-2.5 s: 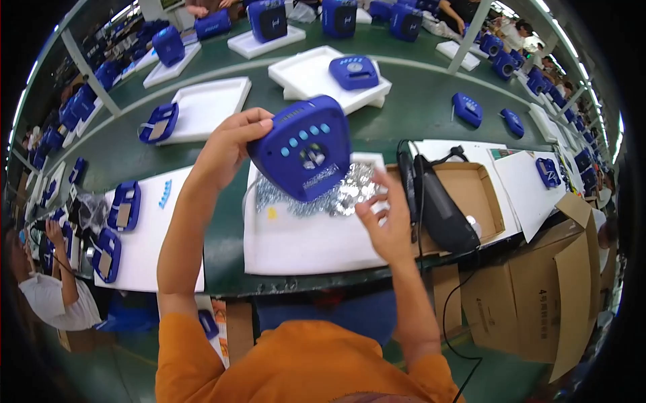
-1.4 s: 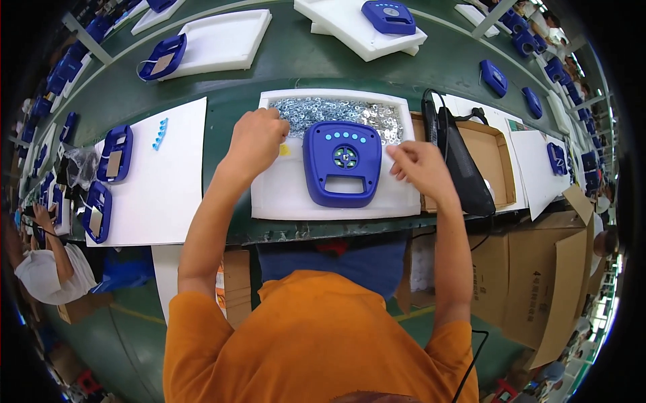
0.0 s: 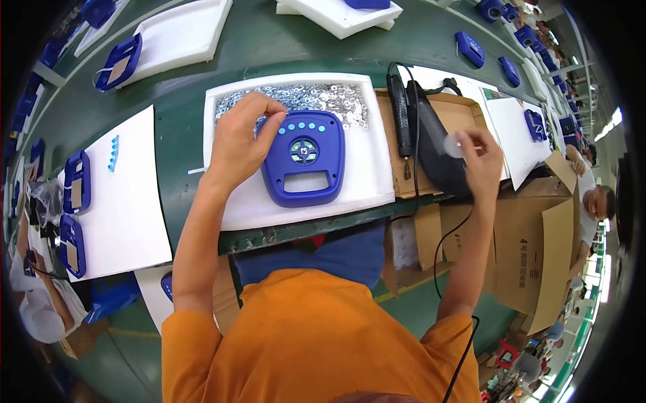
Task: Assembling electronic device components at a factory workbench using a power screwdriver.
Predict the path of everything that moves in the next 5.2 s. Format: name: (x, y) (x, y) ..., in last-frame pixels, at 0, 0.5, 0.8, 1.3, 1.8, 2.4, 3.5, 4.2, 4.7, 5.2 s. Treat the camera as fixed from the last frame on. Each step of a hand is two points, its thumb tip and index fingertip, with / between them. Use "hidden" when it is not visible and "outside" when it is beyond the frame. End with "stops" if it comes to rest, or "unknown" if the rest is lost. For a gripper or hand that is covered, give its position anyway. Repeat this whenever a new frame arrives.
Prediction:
white plastic disc: (454, 145) (308, 150) stops
left hand: (277, 117)/(276, 112) (278, 122)/(275, 118) (280, 124)/(278, 120) (268, 121)/(270, 115) (287, 135)/(287, 130) (296, 143)/(297, 136) (286, 160)/(295, 150) unknown
right hand: (459, 132)/(461, 135) (305, 140)/(311, 132) (308, 139)/(314, 130) (366, 124)/(368, 122) (360, 125)/(362, 122) (318, 158)/(321, 156) (313, 189)/(312, 165) (308, 201)/(311, 170) (308, 199)/(312, 169) (308, 196)/(313, 167)

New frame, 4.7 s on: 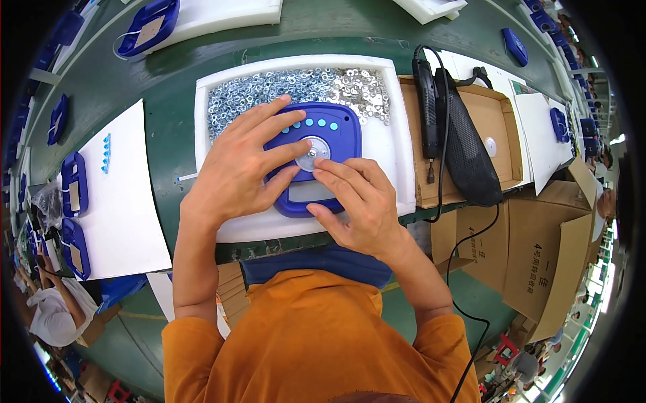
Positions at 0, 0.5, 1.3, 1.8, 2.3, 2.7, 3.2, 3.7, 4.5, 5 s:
blue plastic control panel: (313, 159) (313, 159) (313, 159) (313, 159) (313, 159) (313, 159) (313, 159) (313, 159) (329, 3) outside
blue plastic control panel: (148, 27) (148, 27) (148, 27) (148, 27) (148, 27) (148, 27) (148, 27) (148, 27) (148, 27) outside
white plastic disc: (313, 153) (313, 153) (313, 153) (313, 153) (313, 153) (313, 153) (313, 153) (313, 153) outside outside
black electric screwdriver: (427, 107) (427, 107) (465, 102) (426, 132) (345, 124) (345, 117) (439, 87) (433, 106) stops
left hand: (288, 166)/(304, 148) (284, 169)/(299, 159) (286, 163)/(302, 156) (285, 162)/(304, 153) (288, 162)/(303, 155) (287, 161)/(303, 155) (282, 159)/(303, 152) (284, 160)/(302, 155) (301, 50)/(299, 34) (207, 18)/(205, 13)
right hand: (315, 206)/(320, 173) (315, 203)/(321, 172) (456, 93)/(469, 84) (364, 110)/(390, 91) (287, 131)/(314, 98) (281, 127)/(310, 104) (435, 72)/(415, 39) (422, 88)/(445, 85) (374, 139)/(378, 137) (359, 143)/(361, 141)

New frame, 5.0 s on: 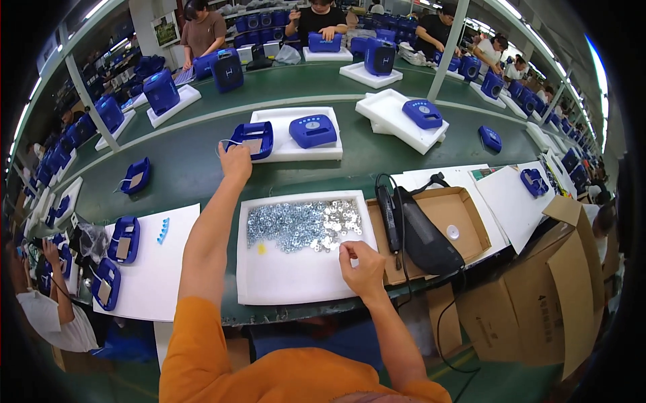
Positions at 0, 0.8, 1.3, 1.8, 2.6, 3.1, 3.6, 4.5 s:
blue plastic control panel: (250, 141) (286, 240) (312, 250) (312, 257) stops
white plastic disc: (452, 232) (452, 232) (452, 232) (452, 232) (460, 231) (372, 233) (312, 252) (312, 252)
left hand: (246, 156)/(244, 151) (278, 201)/(281, 210) (268, 230)/(274, 241) (267, 240)/(268, 239) (286, 217)/(283, 215) (287, 225)/(285, 223) (290, 228)/(288, 226) (298, 236)/(297, 234)
right hand: (343, 248)/(344, 247) (338, 232)/(342, 209) (349, 245)/(354, 246) (362, 233)/(369, 241) (455, 233)/(462, 227) (382, 226)/(384, 224) (326, 240)/(329, 238) (350, 235)/(351, 233)

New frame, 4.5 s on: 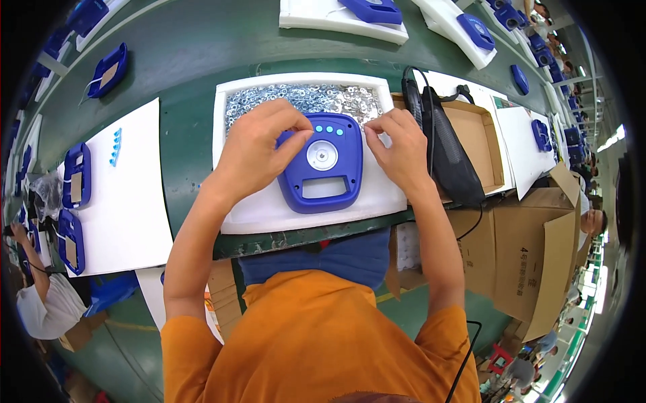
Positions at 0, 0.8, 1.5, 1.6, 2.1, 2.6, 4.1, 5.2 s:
black electric screwdriver: (414, 109) (414, 109) (414, 109) (414, 109) (414, 109) (414, 109) (414, 109) (411, 132)
left hand: (303, 132)/(300, 128) (314, 158)/(317, 149) (293, 160)/(307, 152) (294, 162)/(310, 155) (285, 160)/(312, 151) (286, 166)/(307, 161) (285, 163)/(301, 161) (298, 156)/(312, 158)
right hand: (366, 133)/(368, 131) (345, 158)/(348, 151) (335, 182)/(332, 169) (336, 180)/(334, 166) (330, 183)/(336, 172) (324, 197)/(333, 170) (382, 134)/(392, 118) (379, 111)/(394, 100)

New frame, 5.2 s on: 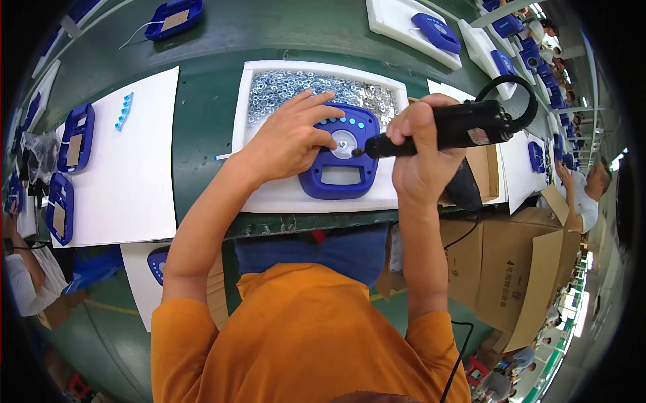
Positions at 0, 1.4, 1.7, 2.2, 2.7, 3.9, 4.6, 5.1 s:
blue plastic control panel: (341, 151) (341, 151) (341, 151) (343, 149) (355, 146) (378, 24) stops
white plastic disc: (342, 144) (342, 144) (342, 144) (348, 143) (359, 137) (380, 18) stops
black electric screwdriver: (442, 129) (475, 111) (445, 128) (427, 125) stops
left hand: (316, 144)/(330, 147) (313, 143)/(329, 145) (309, 143)/(326, 147) (325, 188)/(331, 177) (318, 189)/(332, 174) (323, 231)/(336, 226) (306, 234)/(317, 230) (303, 245)/(311, 238)
right hand: (415, 108)/(426, 101) (488, 89)/(477, 95) (433, 111)/(450, 109) (395, 129)/(397, 130) (393, 138)/(394, 139) (383, 253)/(382, 254) (355, 223)/(378, 220) (335, 225)/(353, 218)

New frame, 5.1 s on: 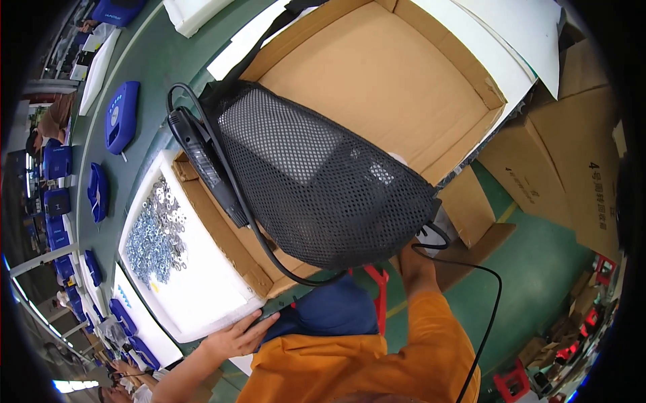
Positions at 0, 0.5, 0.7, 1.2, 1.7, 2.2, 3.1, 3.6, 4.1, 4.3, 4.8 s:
bunch of white plastic discs: hidden hidden (421, 213) (514, 169) (356, 58) (397, 101) stops
left hand: (259, 328)/(265, 318) (256, 324)/(261, 314) (261, 315)/(265, 307) (267, 310)/(275, 294) (275, 313)/(280, 297) (263, 317)/(271, 304) (250, 326)/(258, 319) (249, 330)/(253, 322) (250, 328)/(256, 321) (249, 331)/(256, 323) (253, 323)/(262, 314)
right hand: (373, 214)/(388, 193) (394, 208)/(402, 195) (418, 216)/(425, 204) (496, 194)/(508, 163) (361, 88)/(365, 19) (517, 189)/(510, 191) (404, 233)/(414, 207) (396, 235)/(396, 215) (402, 231)/(405, 218) (396, 234)/(399, 221) (414, 224)/(419, 211)

